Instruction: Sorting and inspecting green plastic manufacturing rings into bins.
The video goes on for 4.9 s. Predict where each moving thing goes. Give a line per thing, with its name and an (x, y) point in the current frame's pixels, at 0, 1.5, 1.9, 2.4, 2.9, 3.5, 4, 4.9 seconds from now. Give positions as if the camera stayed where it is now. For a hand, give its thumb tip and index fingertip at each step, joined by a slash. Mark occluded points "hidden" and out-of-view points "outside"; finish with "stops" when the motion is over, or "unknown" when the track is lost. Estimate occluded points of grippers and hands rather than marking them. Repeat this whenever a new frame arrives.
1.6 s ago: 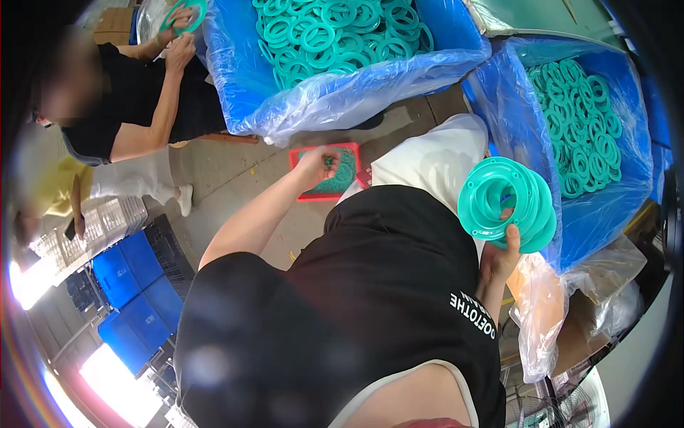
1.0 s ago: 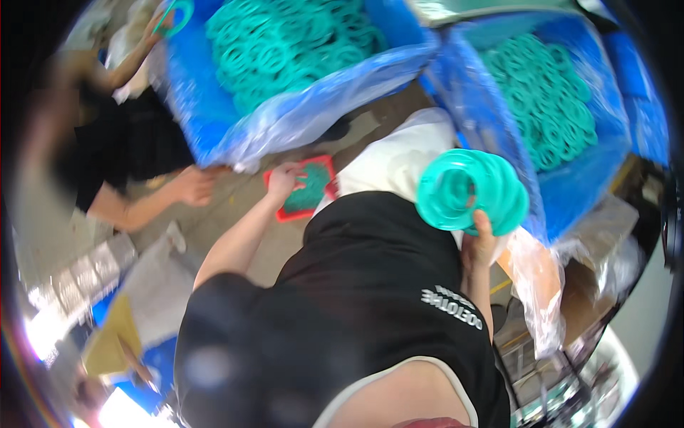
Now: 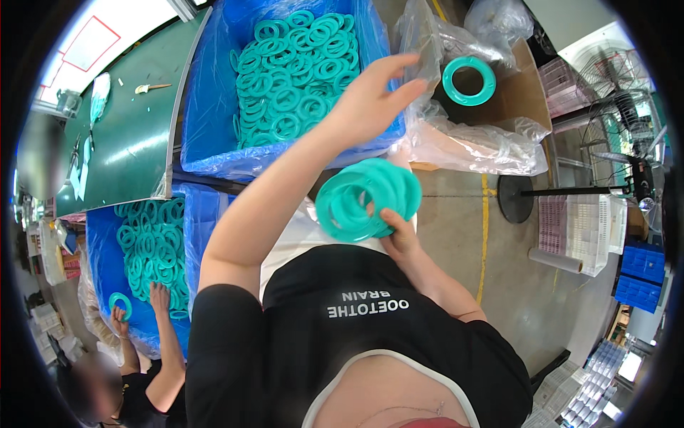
stack of green plastic rings: (368, 199) (376, 180) (368, 184) (527, 81) (358, 135) (288, 202) (323, 201) (321, 188)
green plastic ring: hidden (355, 188) (339, 194) (495, 69) hidden hidden hidden hidden
green plastic ring: hidden hidden hidden hidden hidden (280, 211) (309, 240) (301, 208)
left hand: (410, 87)/(402, 69) (281, 199)/(309, 203) (309, 204)/(319, 206) (306, 215)/(320, 220) (255, 283)/(261, 284) (249, 233)/(257, 221) (282, 248)/(283, 242) (288, 233)/(298, 228)
right hand: (383, 212)/(378, 194) (387, 201)/(387, 179) (368, 207)/(383, 172) (513, 88)/(524, 86) (360, 154)/(361, 133) (300, 211)/(292, 199) (338, 191)/(324, 197) (320, 207)/(318, 192)

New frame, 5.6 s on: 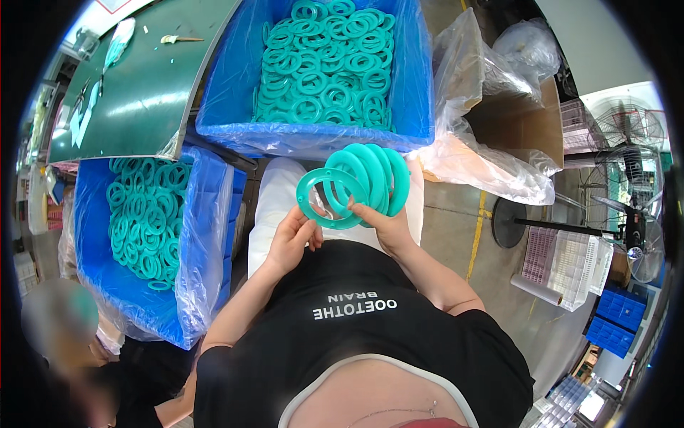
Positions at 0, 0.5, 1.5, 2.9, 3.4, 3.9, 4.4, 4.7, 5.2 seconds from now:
stack of green plastic rings: (370, 182) (441, 163) (395, 181) (375, 174) (388, 181) (532, 150) (375, 191) (395, 178) (362, 189)
green plastic ring: (330, 198) (521, 130) hidden hidden hidden hidden hidden hidden hidden
green plastic ring: hidden hidden (326, 182) (348, 190) (347, 199) (503, 117) hidden hidden hidden
green plastic ring: hidden hidden hidden hidden hidden hidden (336, 201) (328, 176) (344, 221)
left hand: (312, 221)/(322, 212) (319, 209)/(330, 221) (314, 206)/(323, 203) (330, 217)/(340, 211) (328, 215)/(339, 211) (329, 213)/(345, 227) (317, 195)/(330, 210) (312, 196)/(332, 202) (328, 185)/(323, 212)
right hand: (355, 208)/(358, 188) (461, 172)/(449, 161) (395, 190)/(397, 181) (376, 182)/(376, 166) (374, 206)/(387, 180) (512, 151)/(511, 150) (361, 224)/(367, 205) (399, 182)/(401, 173) (368, 184)/(357, 182)

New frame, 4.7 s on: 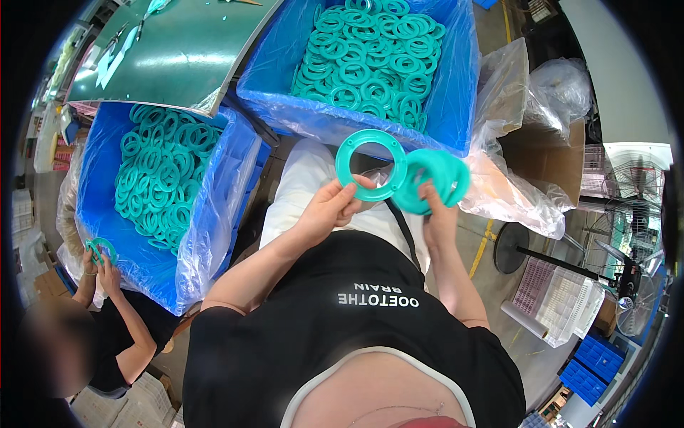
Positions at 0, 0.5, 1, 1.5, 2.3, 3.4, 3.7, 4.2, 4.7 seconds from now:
stack of green plastic rings: (431, 181) (397, 185) (417, 172) (428, 175) (399, 199) (408, 195) (409, 197) (446, 180) (428, 196)
green plastic ring: (371, 165) (374, 212) (387, 181) (387, 187) hidden hidden hidden hidden hidden
green plastic ring: hidden hidden hidden hidden (380, 192) (384, 192) (383, 193) (550, 174) hidden
left hand: (351, 180)/(368, 191) (368, 173)/(356, 199) (359, 192)/(374, 193) (363, 194)/(373, 197) (368, 185)/(381, 203) (356, 181)/(365, 195) (356, 183)/(352, 182) (353, 183)/(362, 187) (359, 186)/(370, 199)
right hand: (435, 186)/(437, 177) (406, 180)/(391, 176) (415, 175)/(423, 156) (417, 187)/(431, 166) (392, 219)/(400, 203) (405, 201)/(407, 181) (404, 205)/(408, 185) (463, 194)/(451, 188) (402, 224)/(413, 213)

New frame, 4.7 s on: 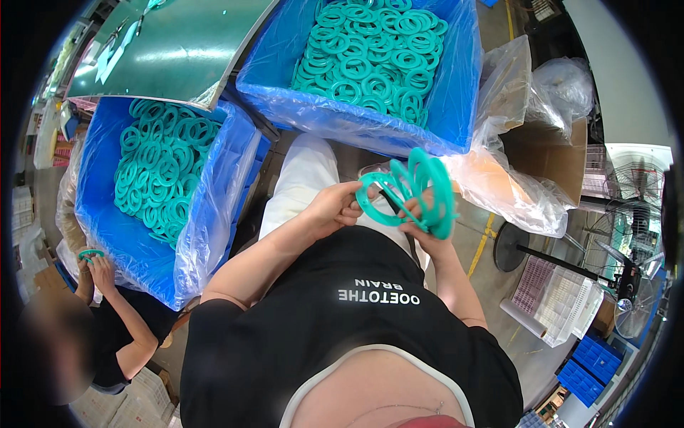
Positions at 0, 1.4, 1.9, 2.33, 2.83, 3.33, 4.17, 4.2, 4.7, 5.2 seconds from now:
stack of green plastic rings: (427, 193) (488, 171) (401, 203) (423, 178) (410, 183) (498, 163) (453, 179) (445, 180) (411, 170) (411, 183)
handful of small green plugs: hidden (334, 160) hidden hidden hidden (329, 175) hidden hidden hidden hidden
green plastic ring: (385, 198) (521, 159) hidden hidden hidden hidden hidden hidden hidden hidden
green plastic ring: hidden hidden (381, 206) (379, 203) (378, 190) (539, 158) hidden hidden hidden hidden
left hand: (358, 182)/(369, 195) (333, 161)/(342, 167) (367, 186)/(370, 204) (364, 181)/(367, 195) (358, 179)/(362, 184) (336, 162)/(342, 169) (365, 183)/(371, 191) (364, 182)/(370, 190) (366, 184)/(378, 180) (369, 191)/(374, 186)
right hand: (401, 220)/(412, 210) (488, 178)/(479, 174) (386, 234)/(398, 211) (423, 189)/(423, 181) (407, 188)/(406, 178) (514, 177)/(498, 167) (452, 182)/(445, 180) (446, 183)/(438, 181) (409, 176)/(405, 175) (393, 193)/(395, 187)

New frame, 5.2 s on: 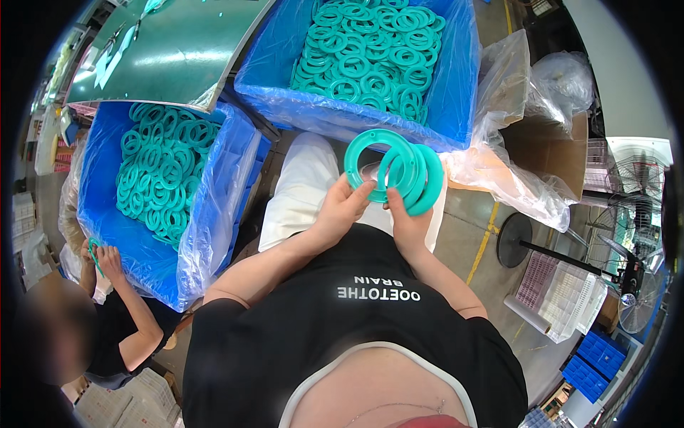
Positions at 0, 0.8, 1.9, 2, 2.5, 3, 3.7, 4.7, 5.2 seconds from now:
stack of green plastic rings: (411, 180) (441, 169) (398, 178) (407, 167) (406, 175) (437, 170) (410, 182) (408, 190) (380, 190)
handful of small green plugs: hidden (357, 202) hidden hidden hidden (354, 189) hidden (359, 190) (339, 176)
green plastic ring: (378, 165) (535, 153) hidden hidden hidden hidden hidden hidden hidden
green plastic ring: hidden hidden (378, 196) (387, 179) (381, 180) (518, 140) hidden hidden hidden
green plastic ring: hidden hidden hidden hidden hidden hidden (387, 182) (531, 148) hidden
left hand: (369, 189)/(375, 184) (363, 196)/(372, 202) (361, 178)/(369, 190) (358, 172)/(370, 187) (349, 170)/(344, 171) (360, 170)/(366, 186) (366, 176)/(374, 190) (367, 169)/(377, 188) (357, 159)/(371, 180)
right hand: (393, 191)/(395, 185) (477, 175)/(455, 174) (401, 187)/(397, 190) (409, 175)/(404, 178) (404, 185)/(398, 184) (465, 194)/(433, 183) (409, 179)/(405, 177) (414, 216)/(414, 199) (398, 191)/(388, 181)

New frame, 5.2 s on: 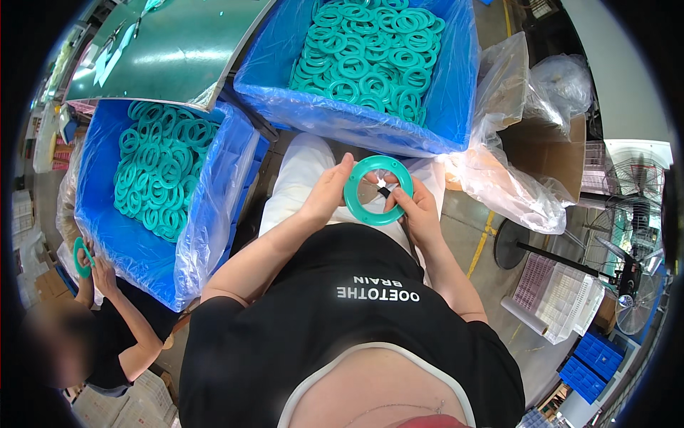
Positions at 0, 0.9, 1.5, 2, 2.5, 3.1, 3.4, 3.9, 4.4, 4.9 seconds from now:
stack of green plastic rings: (378, 190) (536, 135) hidden hidden hidden hidden hidden hidden hidden hidden
stack of green plastic rings: hidden hidden hidden (397, 59) (418, 44) (419, 43) (409, 41) (395, 76) (373, 161) (387, 188)
handful of small green plugs: (338, 176) (302, 153) hidden hidden hidden hidden hidden hidden hidden hidden
left hand: (356, 159)/(369, 180) (305, 135)/(311, 140) (234, 20)/(227, 29) (227, 26)/(217, 36) (227, 27)/(216, 36) (225, 28)/(214, 37) (233, 24)/(223, 33) (285, 45)/(292, 60) (317, 153)/(329, 161) (345, 174)/(358, 190)
right hand: (396, 191)/(387, 181) (506, 147)/(489, 134) (403, 77)/(405, 70) (395, 71)/(401, 64) (411, 53)/(417, 44) (412, 53)/(415, 48) (405, 53)/(414, 46) (414, 77)/(408, 70) (390, 164)/(384, 154) (395, 191)/(397, 178)

